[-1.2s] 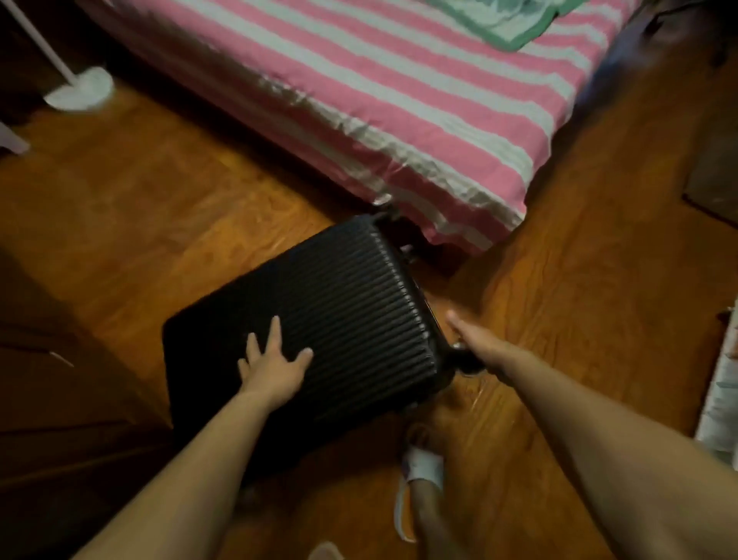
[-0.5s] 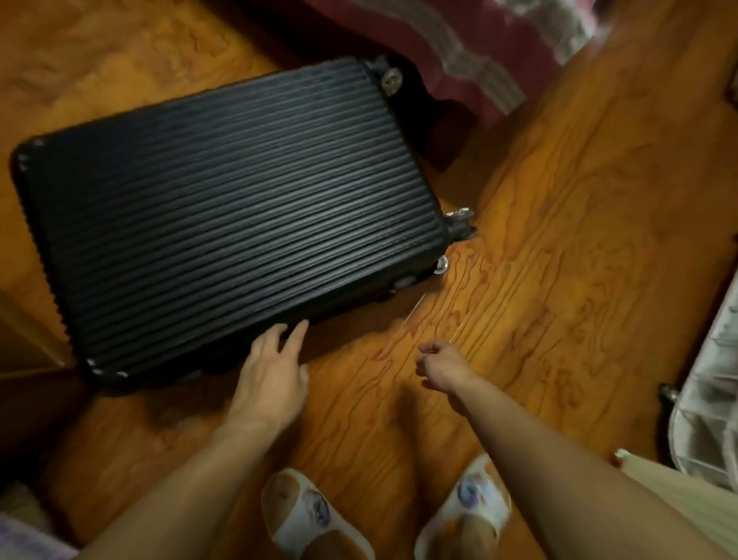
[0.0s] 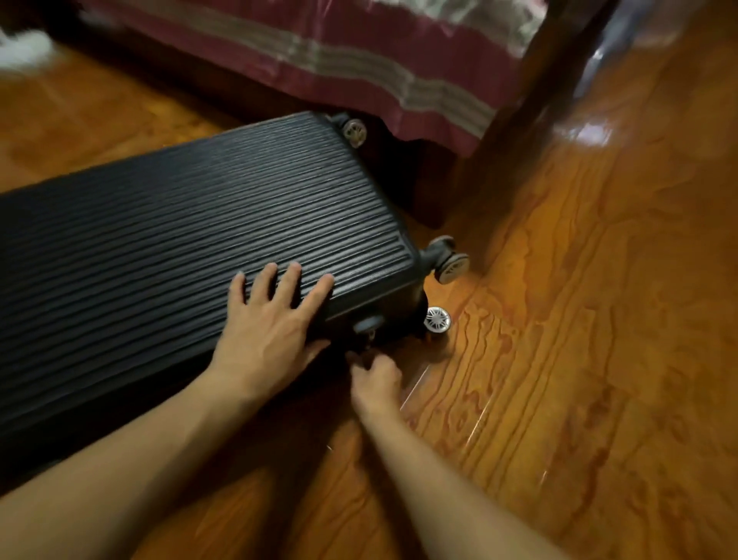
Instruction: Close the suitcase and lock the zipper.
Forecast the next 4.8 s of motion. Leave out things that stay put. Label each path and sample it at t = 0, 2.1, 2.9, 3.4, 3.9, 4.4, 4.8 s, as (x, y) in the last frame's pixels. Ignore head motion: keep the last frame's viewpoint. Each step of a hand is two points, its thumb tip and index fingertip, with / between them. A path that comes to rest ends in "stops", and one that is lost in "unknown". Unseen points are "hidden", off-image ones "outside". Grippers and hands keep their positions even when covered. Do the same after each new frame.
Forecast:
black ribbed hard-shell suitcase: (196, 271) (341, 333) (348, 374) (372, 394) (329, 380) (361, 393) (370, 436)
left hand: (327, 342)/(323, 274) (548, 504)/(495, 453) outside/(492, 526) outside (500, 230)/(441, 258) (642, 404)/(562, 394) (574, 441)/(525, 422)

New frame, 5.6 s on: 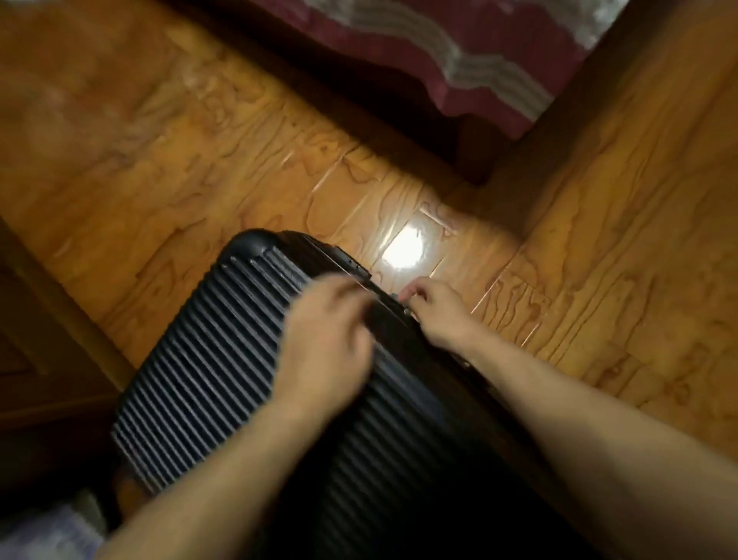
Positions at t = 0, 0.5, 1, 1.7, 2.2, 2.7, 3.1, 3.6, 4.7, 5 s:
black ribbed hard-shell suitcase: (329, 416) (361, 422) (432, 533) (408, 539) (419, 506) (431, 501) (438, 520) (463, 550) outside hidden
left hand: (357, 321)/(371, 292) (11, 174)/(9, 211) (242, 323)/(214, 258) (209, 291)/(205, 259) (220, 290)/(204, 251) (196, 272)/(197, 251) (170, 279)/(182, 280) (194, 346)/(202, 335) (141, 412)/(161, 374) outside
right hand: (413, 300)/(400, 305) (285, 167)/(231, 163) (277, 373)/(285, 365) (291, 341)/(287, 361) (312, 333)/(312, 353) (343, 361)/(362, 309) (336, 374)/(351, 300) (354, 411)/(373, 357) (387, 454)/(427, 456) unknown

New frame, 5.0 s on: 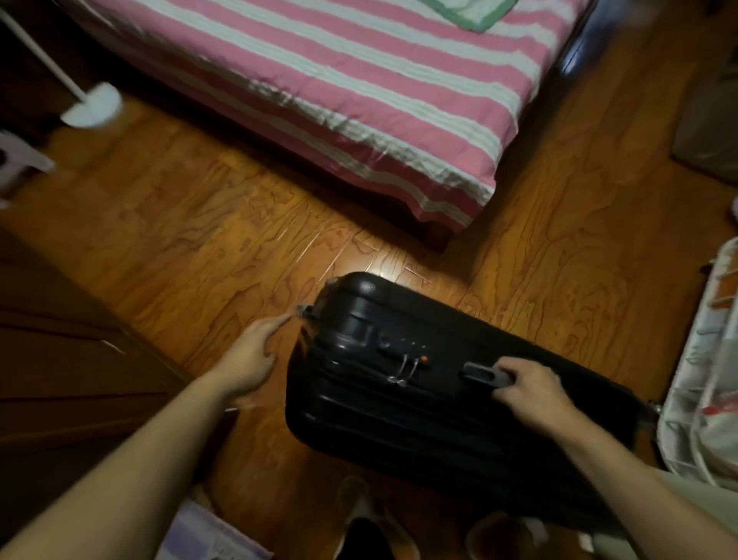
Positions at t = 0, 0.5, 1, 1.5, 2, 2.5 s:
black ribbed hard-shell suitcase: (461, 404) (454, 327) (667, 274) outside outside outside
left hand: (278, 354)/(289, 311) (400, 286)/(401, 274) (669, 219)/(709, 192) outside/(726, 143) outside outside
right hand: (491, 395)/(483, 384) (590, 325)/(585, 310) (670, 316)/(723, 294) outside outside outside

